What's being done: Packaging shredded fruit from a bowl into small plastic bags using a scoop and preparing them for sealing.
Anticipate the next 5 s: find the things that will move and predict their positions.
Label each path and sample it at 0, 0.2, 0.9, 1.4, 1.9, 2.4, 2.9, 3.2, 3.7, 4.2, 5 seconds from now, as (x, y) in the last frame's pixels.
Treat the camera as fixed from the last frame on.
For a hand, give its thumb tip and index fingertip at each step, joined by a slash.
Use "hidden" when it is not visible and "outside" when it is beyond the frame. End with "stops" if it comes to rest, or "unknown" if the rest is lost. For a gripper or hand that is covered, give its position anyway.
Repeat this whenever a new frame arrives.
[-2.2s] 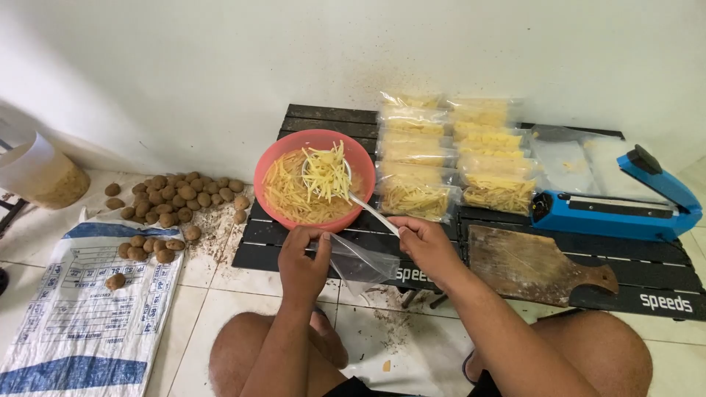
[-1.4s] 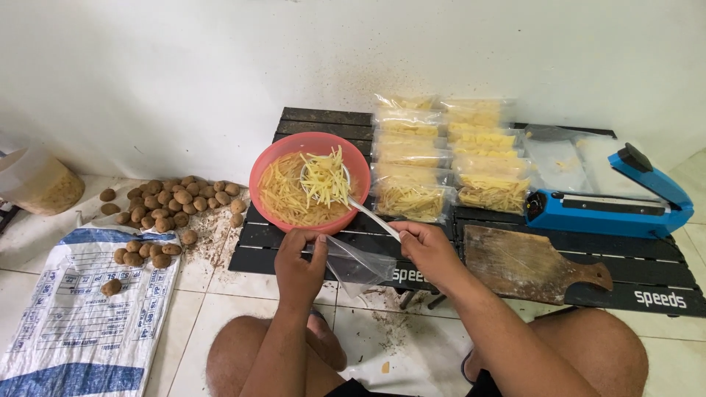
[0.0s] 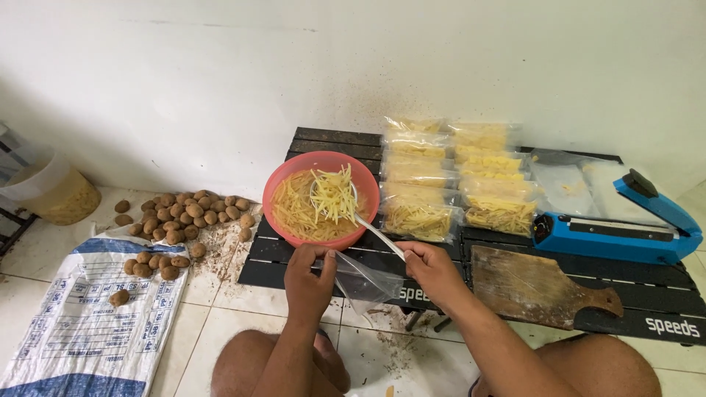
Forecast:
metal strainer scoop: (356, 216) (353, 214) (353, 217) (352, 209) (355, 202) (352, 201) (352, 210) stops
right hand: (407, 253)/(394, 243) (403, 251)/(390, 241) (408, 247)/(395, 236) (409, 237)/(395, 226) (413, 229)/(400, 220) (414, 229)/(399, 219) (412, 235)/(398, 226) stops

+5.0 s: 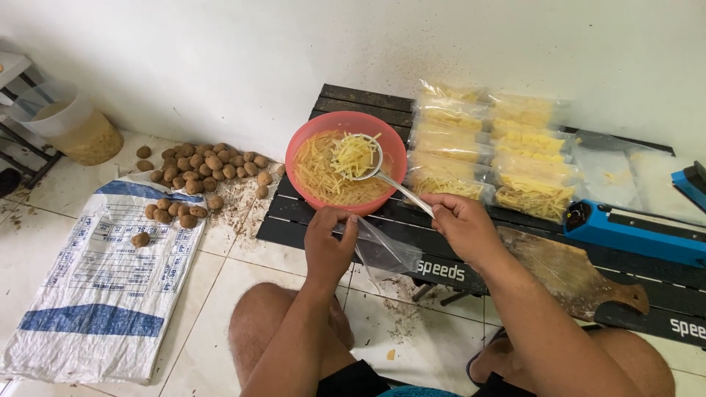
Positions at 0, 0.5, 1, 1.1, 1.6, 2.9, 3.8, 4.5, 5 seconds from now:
metal strainer scoop: (377, 172) (374, 172) (378, 167) (378, 167) (381, 163) (383, 150) (382, 171) stops
right hand: (436, 207)/(422, 196) (437, 206)/(422, 194) (442, 199)/(428, 188) (442, 201)/(427, 191) (447, 198)/(431, 186) (454, 191)/(437, 179) (448, 204)/(432, 193) stops

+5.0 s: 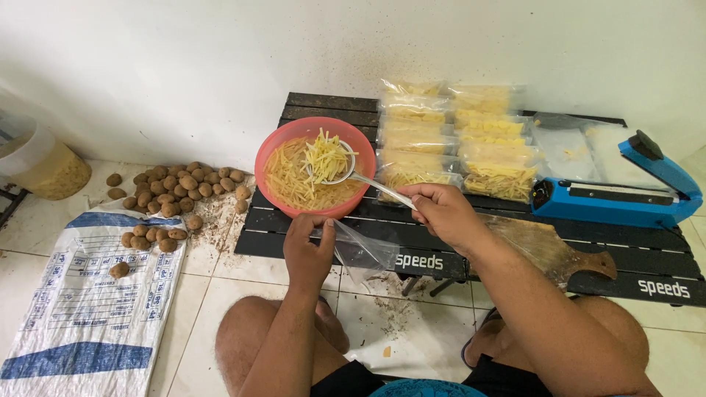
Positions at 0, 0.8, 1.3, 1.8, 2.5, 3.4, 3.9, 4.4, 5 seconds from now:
metal strainer scoop: (352, 174) (352, 172) (350, 169) (360, 170) (359, 157) (357, 175) stops

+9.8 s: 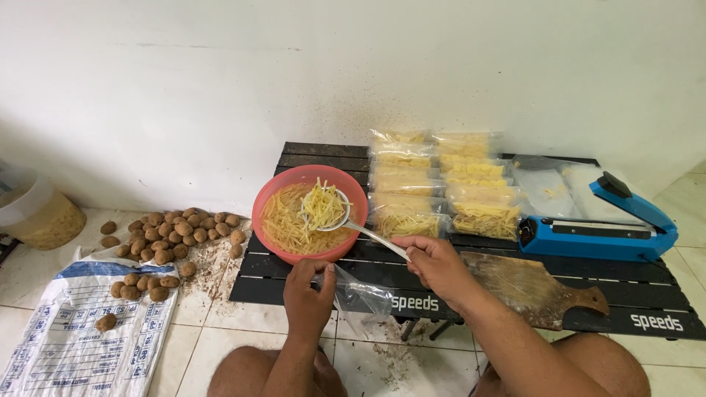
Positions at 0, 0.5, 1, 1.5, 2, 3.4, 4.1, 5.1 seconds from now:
metal strainer scoop: (346, 223) (352, 223) (402, 286) (414, 285) (410, 273) (392, 266) (400, 231) (343, 187)
small clear plastic bag: (362, 297) (361, 295) (361, 301) (362, 298) (364, 289) (366, 281) (366, 282) (369, 288)
left hand: (330, 269)/(327, 269) (330, 270)/(327, 269) (334, 271)/(331, 271) (343, 284)/(337, 270) (333, 278)/(336, 269) (329, 267)/(334, 262) (331, 271)/(336, 266) (348, 282)/(346, 288)
right hand: (410, 253)/(392, 242) (421, 256)/(402, 245) (512, 321)/(481, 313) (516, 327)/(485, 315) (498, 306)/(473, 295) (487, 306)/(458, 289) (495, 266)/(468, 253) (392, 220)/(379, 201)

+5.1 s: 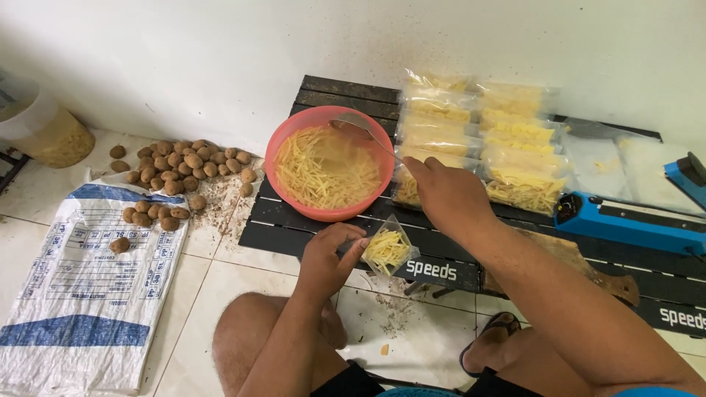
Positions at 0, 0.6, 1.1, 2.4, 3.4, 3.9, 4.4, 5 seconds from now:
metal strainer scoop: (372, 137) (361, 160) (353, 175) (377, 158) (362, 170) (364, 154) (362, 167) (361, 156)
right hand: (422, 180)/(409, 157) (432, 199)/(410, 179) (414, 210)/(399, 186) (422, 182)/(409, 161) (418, 178)/(403, 171) (426, 176)/(408, 169) (430, 183)/(412, 178) (437, 173)/(418, 166)

